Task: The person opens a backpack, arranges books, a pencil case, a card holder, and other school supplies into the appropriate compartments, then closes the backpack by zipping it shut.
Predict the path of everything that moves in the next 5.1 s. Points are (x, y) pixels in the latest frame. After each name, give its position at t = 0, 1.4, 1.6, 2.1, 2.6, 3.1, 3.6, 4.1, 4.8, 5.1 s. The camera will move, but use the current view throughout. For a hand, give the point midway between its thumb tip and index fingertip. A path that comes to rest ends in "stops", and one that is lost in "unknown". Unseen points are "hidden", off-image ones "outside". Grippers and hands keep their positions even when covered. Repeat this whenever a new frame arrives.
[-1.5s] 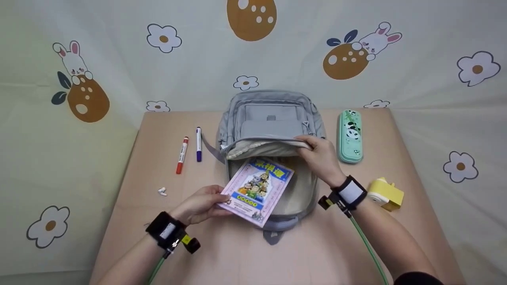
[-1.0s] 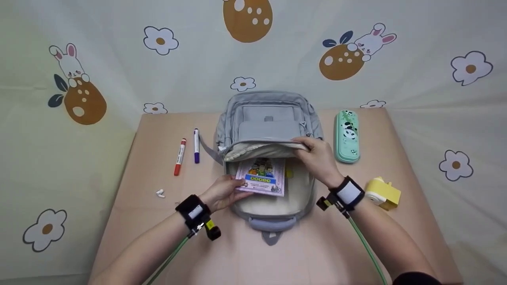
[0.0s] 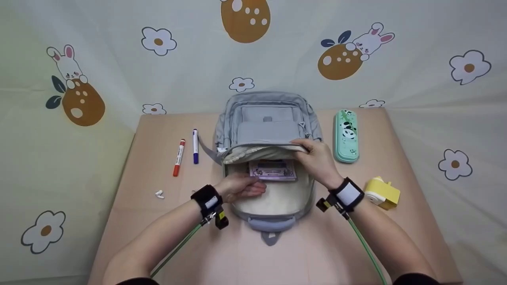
left hand: (257, 183) (218, 161) (221, 166) (219, 169) (214, 163) stops
right hand: (290, 149) (286, 169) (284, 177) (284, 197) (286, 209) (285, 212) (284, 207) (268, 182) (241, 159) (231, 162)

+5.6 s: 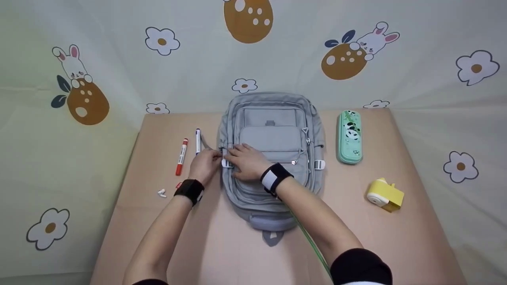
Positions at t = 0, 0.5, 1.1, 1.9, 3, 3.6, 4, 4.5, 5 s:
left hand: (219, 160) (216, 162) (216, 174) (218, 172) (218, 189) (219, 189) (218, 190) (220, 205) (228, 211)

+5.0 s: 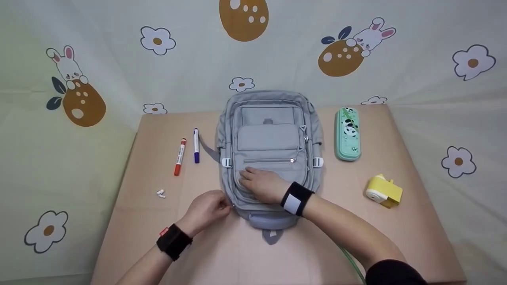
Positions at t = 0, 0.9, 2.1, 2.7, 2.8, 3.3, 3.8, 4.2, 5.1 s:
left hand: (227, 210) (226, 211) (250, 219) (259, 221) (264, 221) (276, 219) (277, 221) (268, 211) (268, 216)
right hand: (242, 187) (288, 211) (297, 206) (301, 198) (301, 198) (301, 200) (281, 217) (282, 214) (307, 205)

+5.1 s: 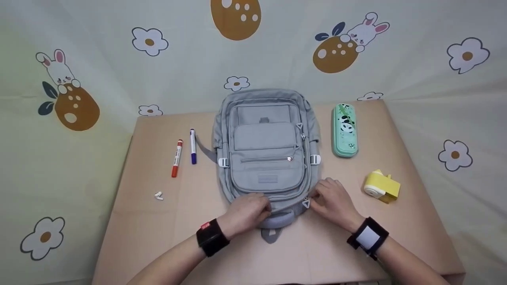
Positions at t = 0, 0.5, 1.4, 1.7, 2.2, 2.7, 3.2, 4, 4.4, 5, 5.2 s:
left hand: (266, 215) (275, 207) (289, 206) (289, 205) (292, 205) (305, 196) (303, 193) (306, 193) (313, 178) (310, 175) (309, 176)
right hand: (305, 202) (309, 200) (311, 201) (319, 191) (324, 183) (324, 182) (324, 176) (323, 162) (324, 162) (324, 158) (323, 154)

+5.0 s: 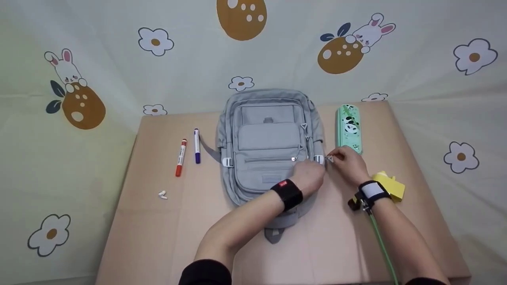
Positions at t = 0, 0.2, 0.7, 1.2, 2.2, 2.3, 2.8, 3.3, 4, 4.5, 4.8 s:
left hand: (313, 176) (313, 177) (313, 177) (313, 180) (306, 176) (305, 176) (305, 177) (304, 178) (297, 194) stops
right hand: (328, 159) (327, 154) (324, 150) (329, 141) (304, 138) (305, 139) (311, 142) (314, 154) (312, 155) (315, 155) (316, 159)

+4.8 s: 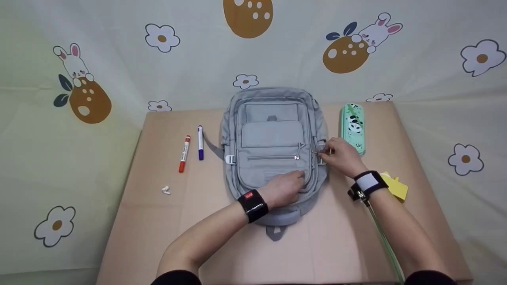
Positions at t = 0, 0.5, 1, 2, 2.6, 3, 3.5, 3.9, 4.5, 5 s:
left hand: (296, 190) (295, 192) (284, 191) (281, 193) (273, 189) (271, 189) (269, 191) (269, 192) (261, 193) (260, 194)
right hand: (319, 158) (321, 167) (321, 167) (321, 181) (321, 182) (320, 187) (314, 195) (310, 197) stops

